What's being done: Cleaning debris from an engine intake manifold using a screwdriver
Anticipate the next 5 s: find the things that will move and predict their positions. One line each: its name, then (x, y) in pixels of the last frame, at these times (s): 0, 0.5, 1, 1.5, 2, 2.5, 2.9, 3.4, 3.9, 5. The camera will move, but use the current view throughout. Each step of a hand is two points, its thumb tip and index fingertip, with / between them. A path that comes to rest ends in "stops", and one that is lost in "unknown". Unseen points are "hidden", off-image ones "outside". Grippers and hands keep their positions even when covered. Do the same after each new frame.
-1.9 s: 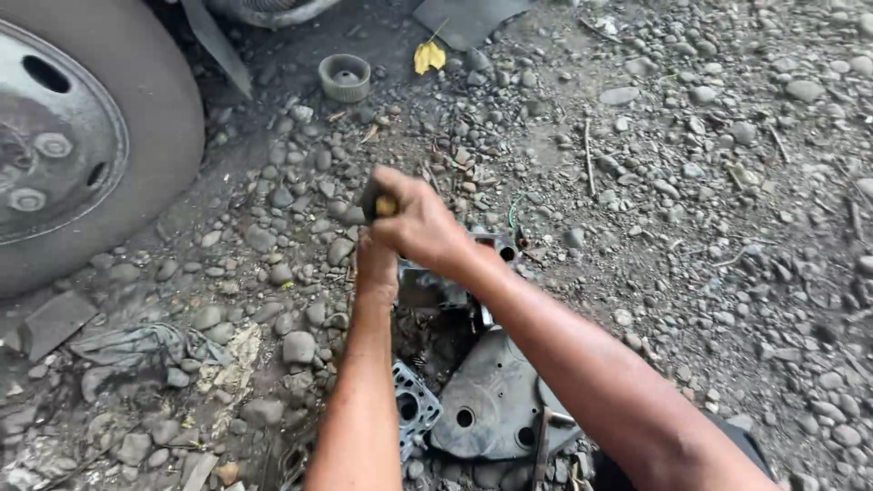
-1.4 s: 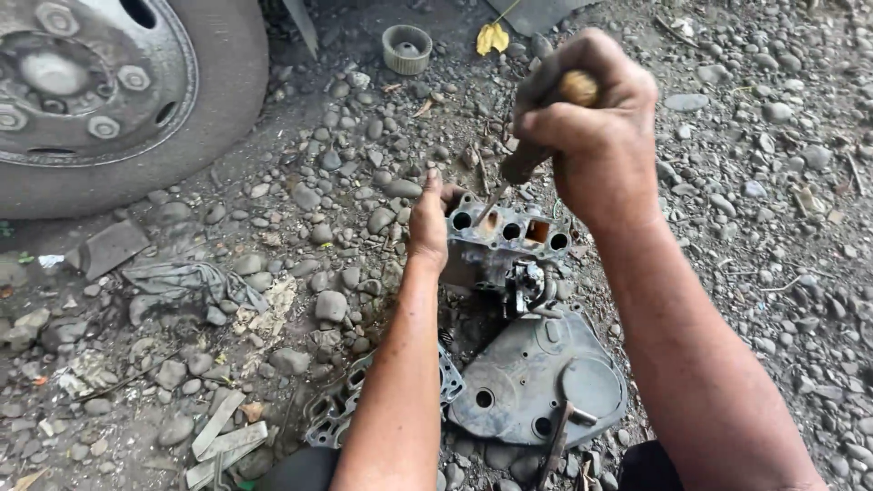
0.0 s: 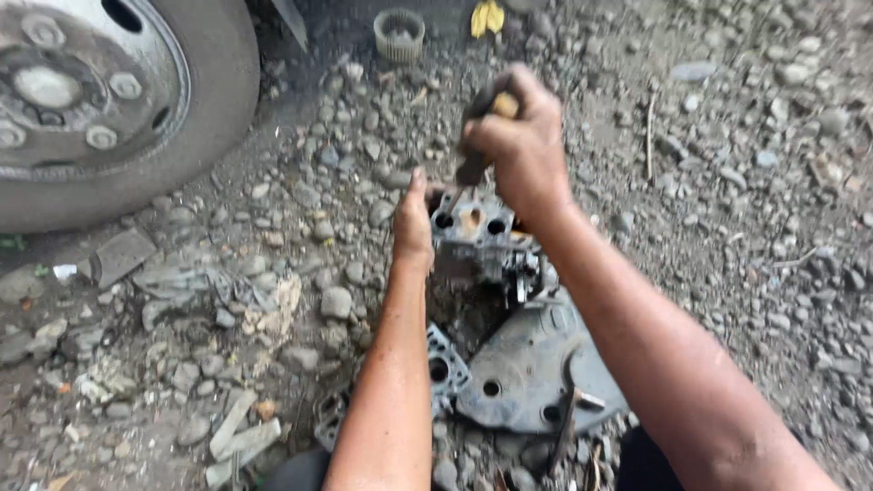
screwdriver with yellow and black handle: (488, 134) (427, 172) (423, 182) (410, 238) (430, 183) (435, 159) (416, 183) (418, 192) (469, 205) (465, 191)
grey metal engine manifold with ports: (480, 243) (490, 252) (485, 251) (505, 259) (498, 256) (487, 254) (489, 255) (487, 257) (460, 253) (468, 250)
left hand: (418, 172)/(450, 188) (443, 196)/(459, 200) (441, 200)/(448, 191) (424, 169)/(450, 171) (451, 183)/(440, 159) (426, 167)/(452, 175) (416, 181)/(440, 188) (409, 175)/(435, 187) (410, 172)/(437, 191) (445, 171)/(452, 189)
right hand: (474, 135)/(483, 114) (410, 196)/(405, 175) (419, 205)/(410, 191) (404, 227)/(403, 216) (416, 202)/(412, 186) (431, 173)/(428, 158) (413, 199)/(411, 191) (415, 212)/(408, 199) (425, 215)/(433, 208) (444, 201)/(448, 190)

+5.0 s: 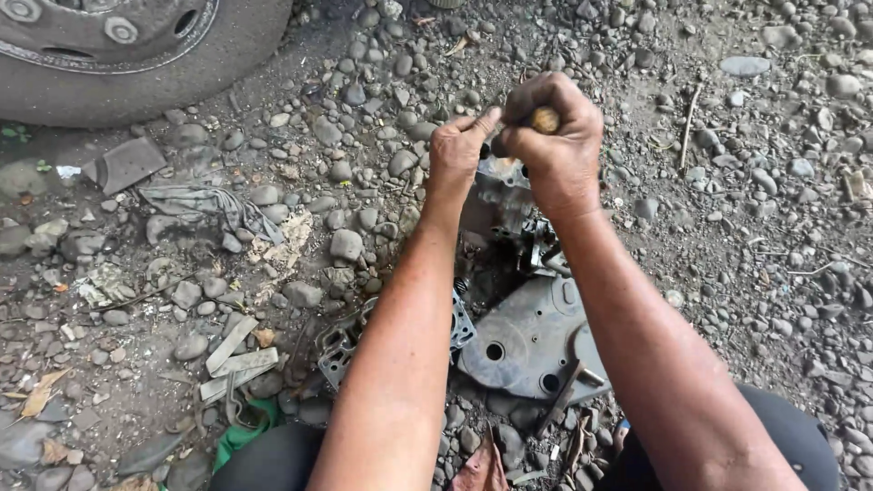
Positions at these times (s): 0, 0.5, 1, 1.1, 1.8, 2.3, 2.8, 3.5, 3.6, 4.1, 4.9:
screwdriver with yellow and black handle: (536, 125) (524, 125) (506, 132) (516, 104) (611, 115) (554, 152) (496, 175) (502, 148) (504, 142) (509, 169) (516, 161)
grey metal engine manifold with ports: (507, 202) (499, 211) (510, 215) (511, 205) (517, 200) (494, 203) (496, 221) (500, 218) (505, 215) (505, 223) (509, 240)
left hand: (500, 114)/(501, 136) (460, 152)/(461, 141) (485, 138)/(491, 130) (484, 141)/(493, 138) (484, 125)/(476, 132) (462, 136)/(456, 142) (476, 138)/(477, 143) (484, 147)/(485, 153) (482, 143)/(485, 151) (483, 151)/(491, 142) (450, 152)/(446, 149)
right hand: (510, 134)/(519, 121) (502, 159)/(502, 133) (473, 175)/(470, 140) (483, 158)/(479, 127) (576, 132)/(583, 110) (510, 166)/(523, 149) (472, 208)/(468, 185) (479, 179)/(477, 156) (474, 175)/(476, 152) (493, 209)/(474, 186) (503, 199)/(493, 177)

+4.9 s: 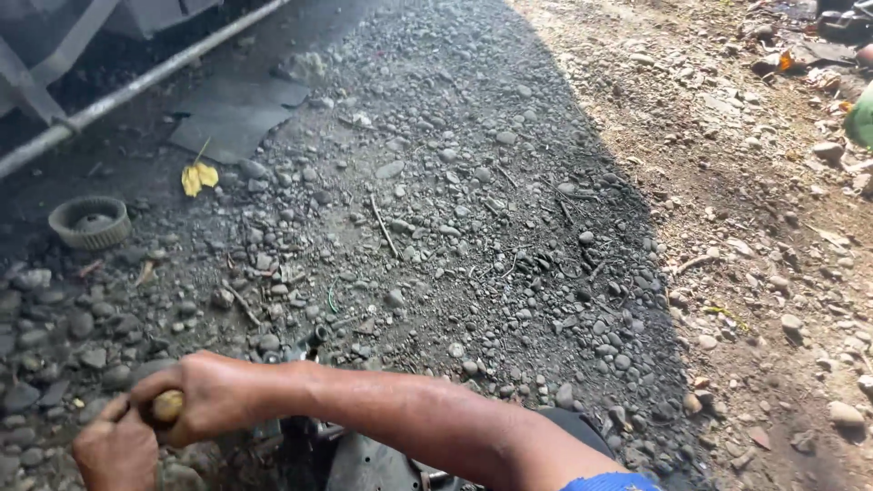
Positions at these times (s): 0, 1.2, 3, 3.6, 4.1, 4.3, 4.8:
screwdriver with yellow and black handle: (165, 406) (148, 410) hidden (138, 350) (114, 360) (138, 375) (102, 374)
grey metal engine manifold with ports: (280, 423) (267, 398) (227, 430) (239, 410) (226, 419) (226, 422) (234, 419)
left hand: (150, 397)/(147, 395) (145, 396)/(145, 400) (137, 332)/(143, 333) (164, 377)/(166, 375) (146, 382)/(144, 420) (138, 376)/(141, 413) (156, 393)/(165, 407)
right hand: (174, 449)/(145, 440) (135, 424)/(151, 399) (132, 377)/(192, 334) (100, 393)/(105, 371) (60, 408)/(95, 389) (98, 401)/(118, 386) (74, 435)/(76, 417)

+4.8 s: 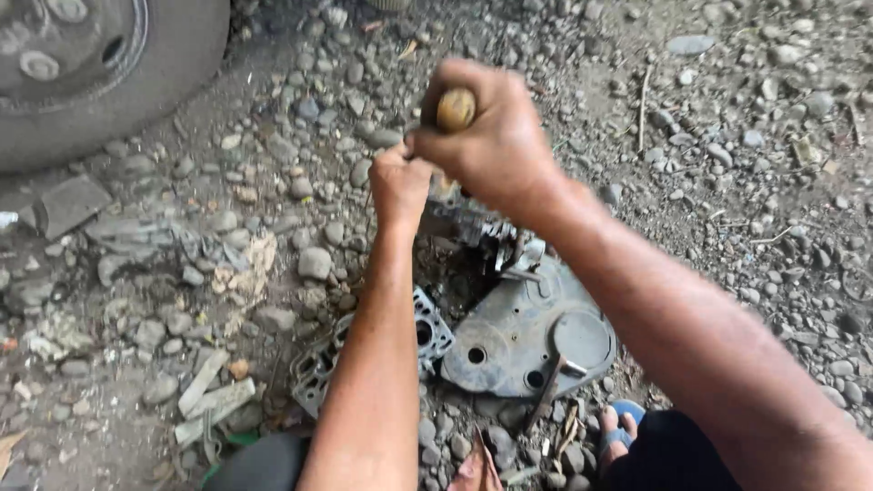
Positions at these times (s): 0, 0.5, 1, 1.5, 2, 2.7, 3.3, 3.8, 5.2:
screwdriver with yellow and black handle: (453, 110) (470, 111) (443, 150) (446, 153) (483, 129) (453, 180) (459, 158) (508, 112) (488, 146)
left hand: (426, 157)/(425, 173) (421, 158)/(424, 167) (428, 151)/(428, 154) (436, 168)/(444, 160) (410, 147)/(408, 174) (406, 149)/(406, 172) (436, 140)/(418, 171) (425, 148)/(416, 179) (419, 166)/(416, 172)
right hand: (412, 152)/(425, 137) (423, 145)/(432, 130) (420, 167)/(426, 155) (427, 191)/(428, 179) (444, 147)/(463, 138) (423, 188)/(427, 179) (432, 171)/(435, 157) (451, 121)/(474, 112) (447, 185)/(454, 169)

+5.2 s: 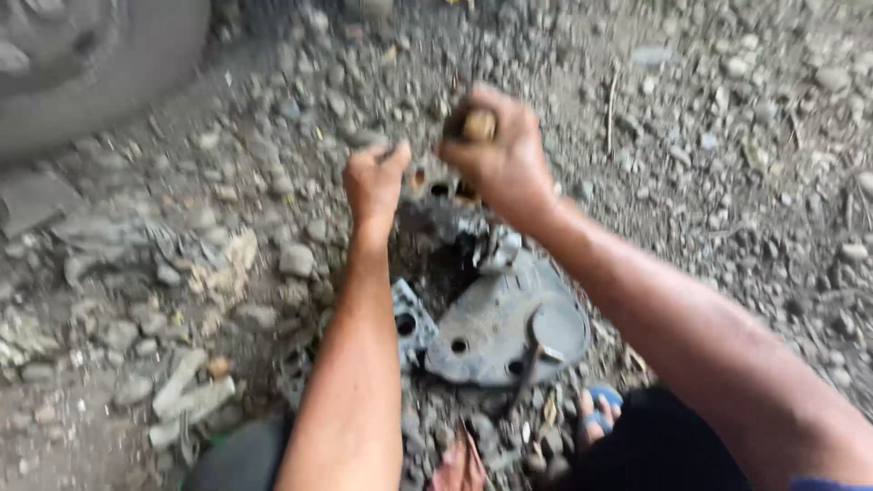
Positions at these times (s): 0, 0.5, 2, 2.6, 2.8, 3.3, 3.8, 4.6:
screwdriver with yellow and black handle: (475, 128) (467, 146) (488, 164) (521, 145) (523, 140) (536, 128) (490, 183) (542, 144)
grey metal engine manifold with ports: (447, 210) (447, 209) (443, 207) (451, 205) (452, 203) (454, 194) (449, 202) (450, 187)
left hand: (404, 154)/(401, 161) (406, 136)/(389, 167) (406, 149)/(406, 163) (407, 138)/(391, 171) (406, 140)/(396, 170) (411, 135)/(411, 161) (414, 129)/(409, 136) (398, 128)/(399, 133)
right hand: (435, 166)/(442, 150) (440, 159)/(449, 147) (438, 195)/(445, 177) (470, 155)/(489, 150) (471, 141)/(491, 132) (475, 143)/(486, 140) (446, 192)/(464, 180) (474, 152)/(505, 143)

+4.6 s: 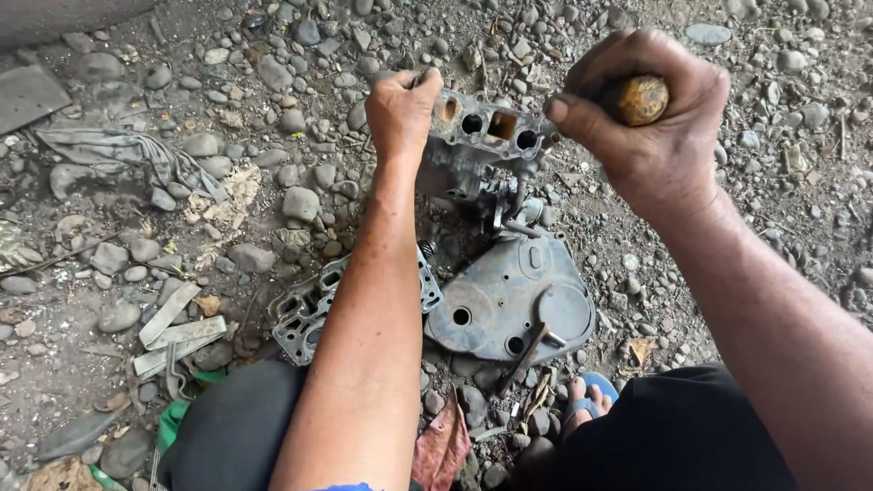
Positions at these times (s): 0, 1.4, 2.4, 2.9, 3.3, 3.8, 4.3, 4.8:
screwdriver with yellow and black handle: (625, 104) (618, 89) (529, 160) (554, 130) (538, 134) (545, 120) (530, 139) (545, 129)
grey metal engine manifold with ports: (480, 147) (486, 153) (461, 161) (454, 167) (458, 166) (461, 169) (461, 164) (460, 160)
left hand: (434, 72)/(434, 78) (445, 81)/(441, 108) (433, 74)/(419, 102) (414, 92)/(399, 121) (422, 74)/(399, 104) (435, 90)/(430, 98) (441, 84)/(439, 96) (429, 78)/(424, 104)
right hand: (540, 103)/(578, 97) (580, 83)/(607, 66) (500, 178)/(503, 167) (504, 161)/(517, 139) (502, 145)/(510, 133) (496, 167)/(501, 141) (497, 184)/(490, 166) (515, 166)/(510, 145)

